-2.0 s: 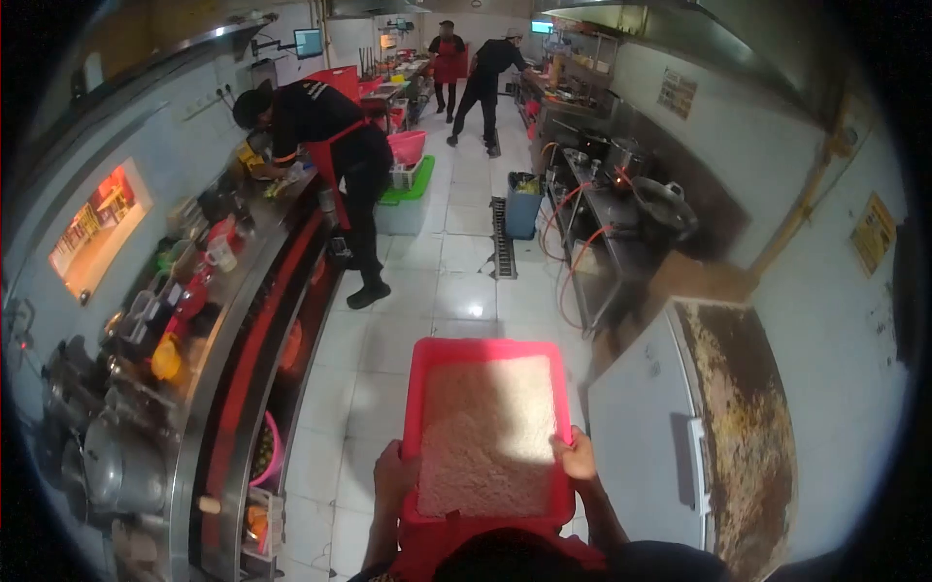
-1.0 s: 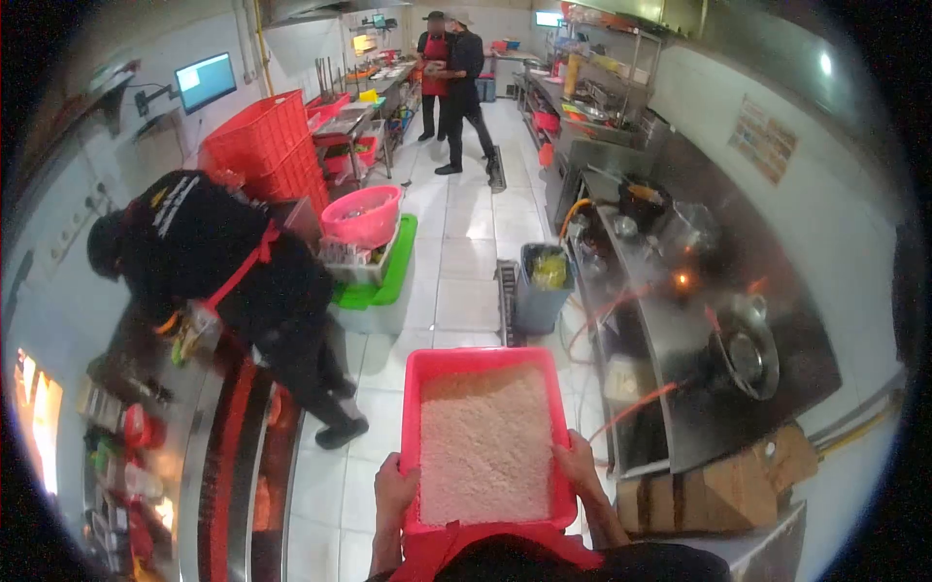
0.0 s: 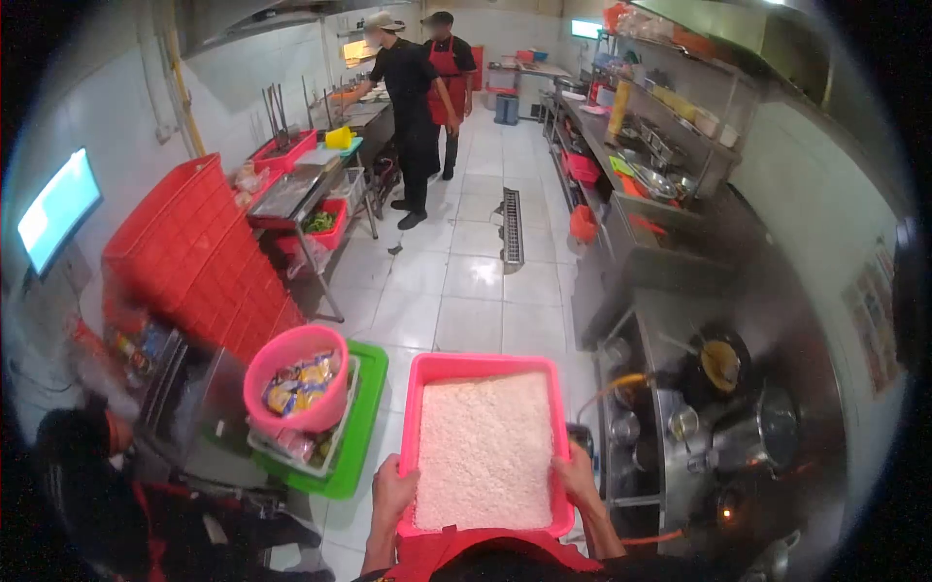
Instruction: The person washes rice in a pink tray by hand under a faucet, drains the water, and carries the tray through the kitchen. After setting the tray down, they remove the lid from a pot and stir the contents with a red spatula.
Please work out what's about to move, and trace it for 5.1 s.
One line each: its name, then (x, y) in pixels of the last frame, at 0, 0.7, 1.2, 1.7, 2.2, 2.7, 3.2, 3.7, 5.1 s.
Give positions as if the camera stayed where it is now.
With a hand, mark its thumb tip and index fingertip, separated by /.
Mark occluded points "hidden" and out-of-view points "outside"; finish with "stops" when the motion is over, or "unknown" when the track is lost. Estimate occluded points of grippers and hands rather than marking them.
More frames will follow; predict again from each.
pink tray of rice: (485, 447) (526, 232) (532, 178) (545, 140) (541, 123) (539, 102) (529, 91) (523, 81) (533, 69)
left hand: (417, 465)/(408, 457) (485, 226)/(479, 226) (502, 168)/(498, 171) (522, 130)/(518, 133) (522, 118)/(519, 120) (523, 94)/(521, 96) (516, 86)/(516, 88) (510, 77)/(509, 78) (521, 67)/(522, 67)
right hand: (558, 454)/(553, 444) (571, 244)/(569, 241) (565, 186)/(564, 183) (570, 147)/(569, 147) (563, 122)/(563, 123) (557, 104)/(556, 105) (545, 90)/(546, 92) (537, 82)/(538, 83) (542, 69)/(543, 71)

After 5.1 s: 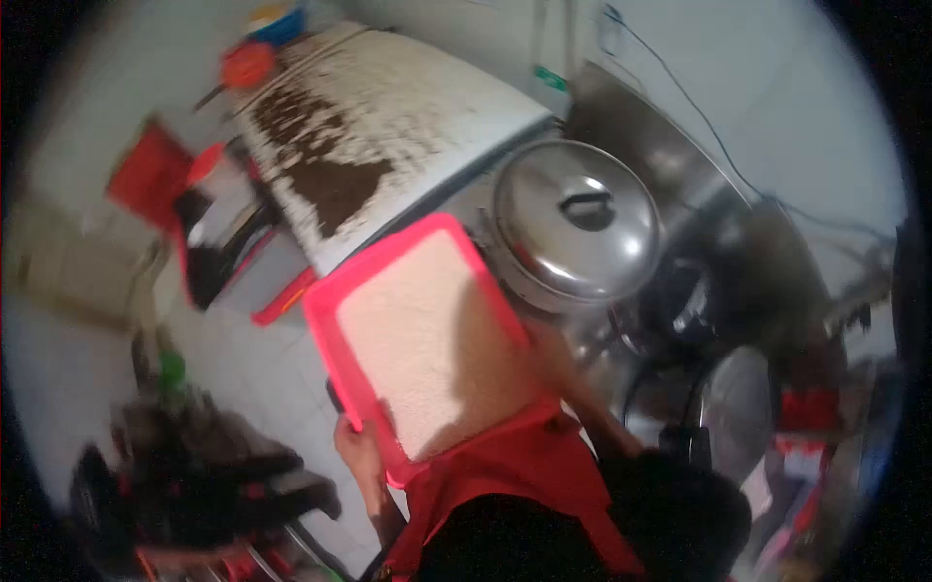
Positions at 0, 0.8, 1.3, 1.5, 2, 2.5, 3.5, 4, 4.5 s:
pink tray of rice: (433, 346) (337, 192) (337, 182) (337, 184) (338, 187) (338, 184) (355, 163) hidden hidden
steel pot lid with black handle: (577, 218) (577, 218) (577, 218) (569, 209) (557, 152) (471, 117) (459, 107) stops
left hand: (373, 416)/(372, 408) (285, 221)/(288, 220) (291, 223)/(280, 226) (289, 226)/(281, 226) (287, 228)/(282, 228) (283, 224)/(282, 230) (335, 168)/(323, 167) (578, 249)/(577, 243) unknown
right hand: (511, 341)/(513, 325) (400, 156)/(409, 150) (588, 206)/(598, 213) (586, 200)/(581, 203) (570, 137)/(569, 138) (470, 99)/(470, 103) (513, 323)/(515, 330) (492, 480)/(484, 485) (527, 540)/(524, 539)

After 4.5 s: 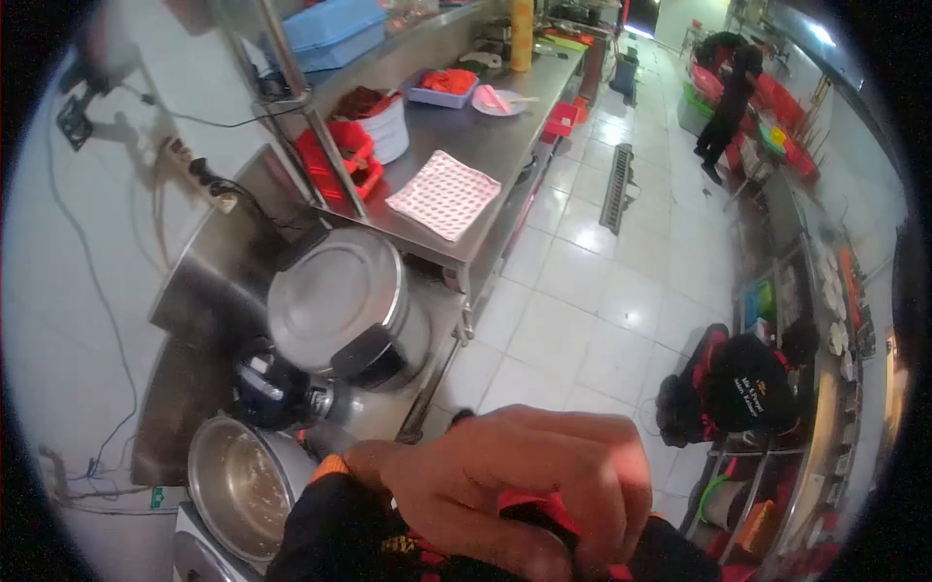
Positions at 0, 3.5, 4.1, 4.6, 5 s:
red spatula: hidden hidden (429, 29) (572, 188) (527, 305)
left hand: (531, 561)/(600, 537) outside outside (539, 184)/(532, 176) (547, 396)/(534, 415)
right hand: (553, 427)/(555, 425) (605, 264)/(606, 270) (616, 240)/(620, 244) (586, 191)/(576, 202) (546, 288)/(540, 297)

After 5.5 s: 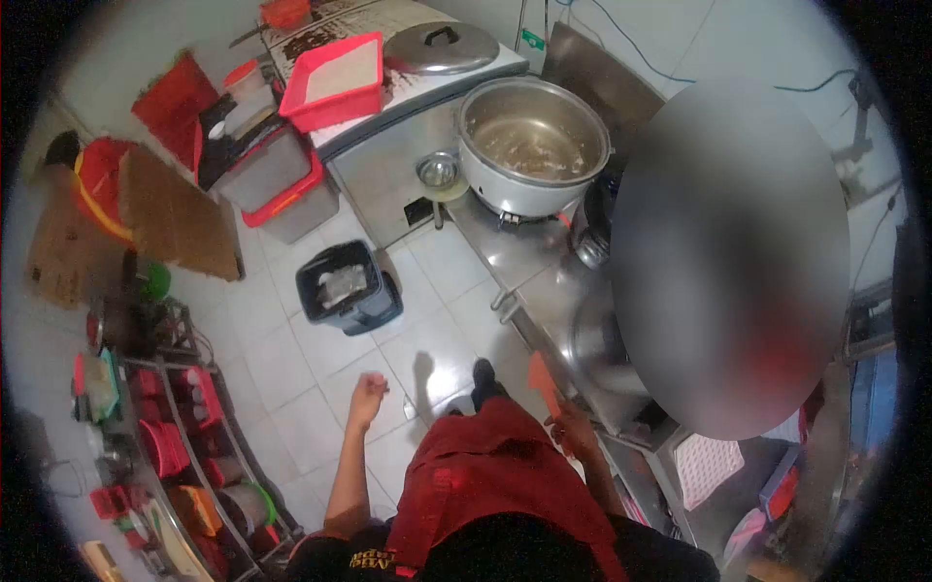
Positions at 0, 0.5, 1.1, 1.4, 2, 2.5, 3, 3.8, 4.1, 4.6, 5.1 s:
red spatula: (549, 394) (500, 174) (485, 110) (487, 141) (483, 133) (495, 142) (497, 140) (497, 129) (492, 129) (518, 147) (536, 156)
left hand: (382, 375)/(381, 374) (367, 426)/(374, 429) (312, 324)/(314, 330) (353, 332)/(358, 337) (360, 286)/(358, 299) (357, 269)/(358, 274) (354, 274)/(357, 283) (351, 247)/(354, 258) (356, 245)/(358, 253) (354, 246)/(356, 263) (355, 254)/(356, 266)
right hand: (556, 410)/(554, 400) (511, 186)/(509, 177) (495, 115)/(491, 120) (488, 148)/(485, 150) (497, 132)/(493, 138) (492, 153)/(495, 160) (501, 137)/(500, 147) (509, 130)/(509, 138) (502, 130)/(490, 133) (524, 145)/(531, 152) (533, 154)/(546, 157)

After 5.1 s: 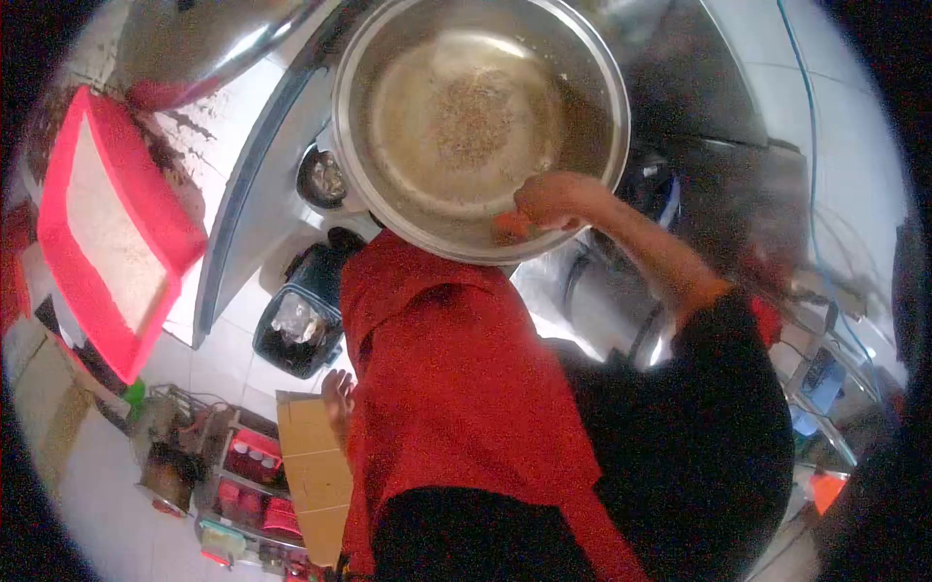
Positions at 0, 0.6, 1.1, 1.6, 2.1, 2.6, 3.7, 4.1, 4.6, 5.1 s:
red spatula: (527, 221) (554, 203) (587, 183) (615, 188) (617, 189) (619, 193) (617, 190) (601, 140) (597, 44) (551, 37)
right hand: (524, 223)/(544, 219) (565, 200)/(569, 199) (570, 195)/(579, 187) (642, 186)/(620, 173) (645, 181)/(625, 171) (645, 188)/(626, 180) (647, 176)/(629, 169) (625, 142)/(616, 132) (615, 53)/(616, 47) (563, 54)/(563, 49)

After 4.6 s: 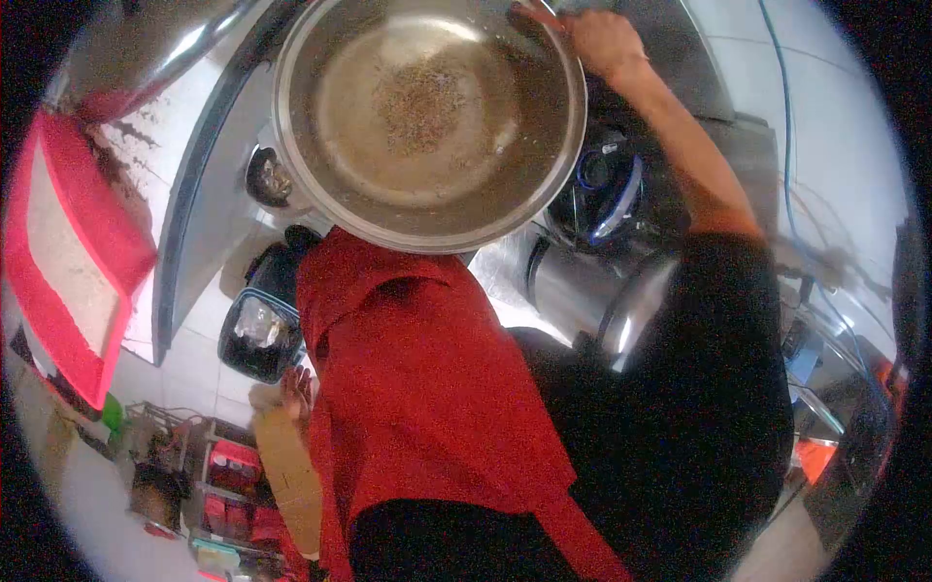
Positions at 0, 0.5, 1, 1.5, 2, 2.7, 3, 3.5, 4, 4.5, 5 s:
red spatula: (550, 20) (503, 16) (498, 86) (539, 85) (528, 173) (516, 58) (500, 68) (523, 151) (410, 48) (330, 95) (395, 15)
left hand: (287, 374)/(288, 363) (297, 381)/(298, 371) (305, 382)/(305, 373) (311, 379)/(306, 370) (296, 370)/(299, 361) (302, 387)/(298, 374) (314, 385)/(310, 370) (292, 383)/(294, 368) (301, 398)/(294, 377) (313, 411)/(306, 383) (292, 389)/(291, 378)
right hand: (570, 28)/(571, 23) (516, 33)/(515, 29) (504, 53)/(506, 41) (543, 87)/(552, 85) (533, 171)/(553, 176) (523, 66)/(523, 58) (508, 74)/(512, 65) (541, 138)/(542, 136) (426, 67)/(416, 50) (334, 86)/(323, 73) (346, 73)/(326, 78)

